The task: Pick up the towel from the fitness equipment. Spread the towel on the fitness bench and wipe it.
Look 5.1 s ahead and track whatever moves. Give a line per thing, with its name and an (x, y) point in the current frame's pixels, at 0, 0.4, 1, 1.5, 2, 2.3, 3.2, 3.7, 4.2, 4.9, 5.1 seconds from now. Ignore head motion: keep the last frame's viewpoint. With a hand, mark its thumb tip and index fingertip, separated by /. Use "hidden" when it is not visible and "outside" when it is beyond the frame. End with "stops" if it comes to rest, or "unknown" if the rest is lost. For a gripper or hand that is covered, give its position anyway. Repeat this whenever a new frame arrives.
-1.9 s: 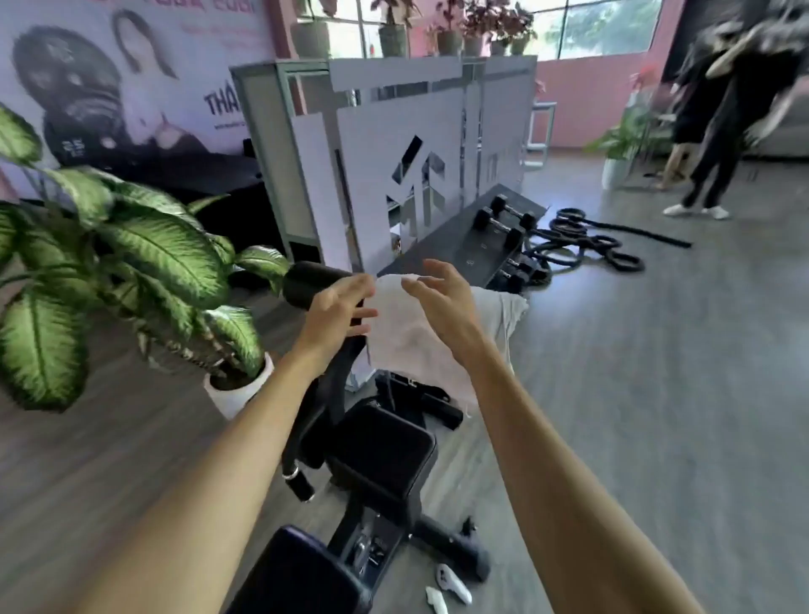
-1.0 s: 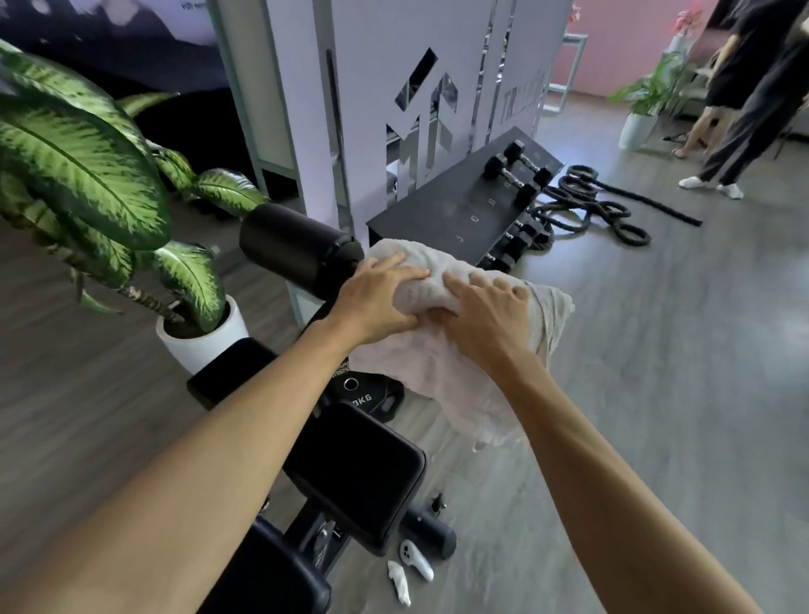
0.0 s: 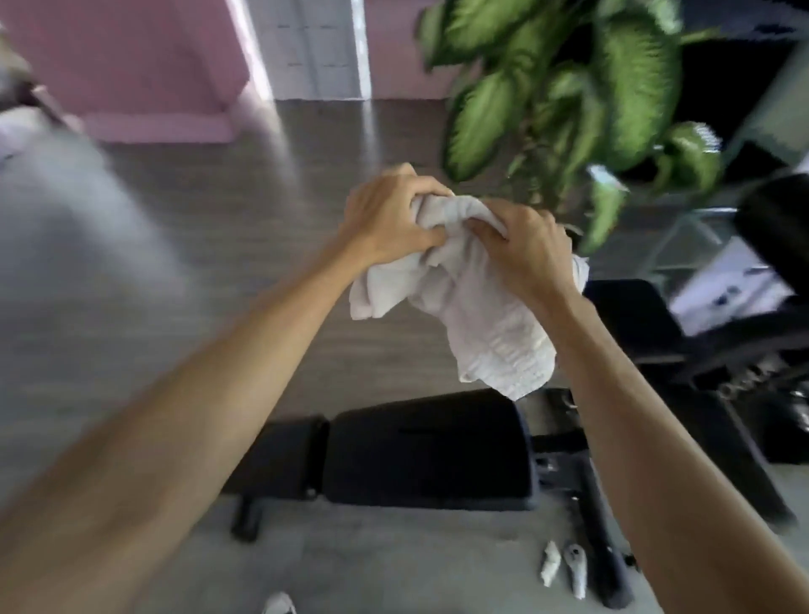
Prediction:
white towel: (468, 285) (241, 370) (261, 470) (274, 456) (293, 451) (292, 467) (369, 444) (412, 431) (427, 429) (484, 418) (486, 441)
left hand: (440, 239)/(447, 205) (200, 341)/(211, 319) (229, 466)/(232, 451) (256, 454)/(256, 434) (283, 448)/(281, 429) (282, 461)/(279, 444) (356, 442)/(353, 421) (402, 416)/(400, 397) (420, 425)/(418, 404) (482, 411)/(477, 389) (488, 447)/(485, 422)
right hand: (469, 218)/(468, 210) (214, 321)/(229, 322) (240, 452)/(247, 445) (257, 452)/(264, 431) (287, 447)/(290, 428) (290, 460)/(291, 441) (365, 434)/(364, 419) (414, 408)/(412, 396) (427, 418)/(427, 406) (492, 403)/(489, 395) (500, 445)/(498, 434)

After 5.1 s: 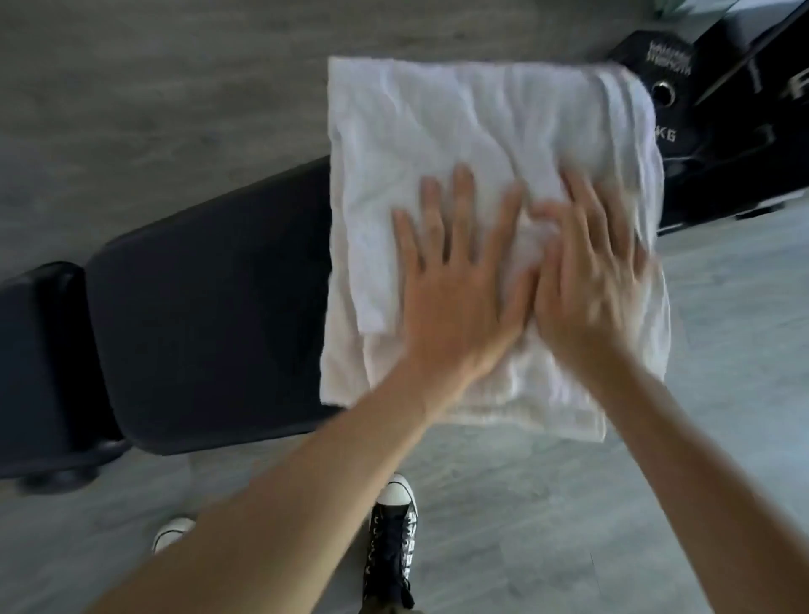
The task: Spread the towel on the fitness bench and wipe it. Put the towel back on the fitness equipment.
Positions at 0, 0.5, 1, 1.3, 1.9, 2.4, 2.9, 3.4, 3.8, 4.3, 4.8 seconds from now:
white towel: (496, 241) (525, 223) (475, 271) (210, 335) (291, 299) (502, 293) (425, 277) (415, 278) hidden hidden hidden
left hand: (526, 261)/(503, 193) (597, 197)/(578, 127) (481, 308)/(466, 228) (211, 371)/(177, 305) (276, 305)/(252, 238) (500, 356)/(496, 277) (334, 258)/(282, 242) (391, 195)/(350, 169) unknown
right hand: (556, 248)/(542, 218) (639, 196)/(614, 159) (513, 277)/(507, 251) (204, 340)/(223, 306) (314, 250)/(296, 240) (536, 328)/(526, 295) (466, 268)/(554, 237) (448, 242)/(480, 233) unknown

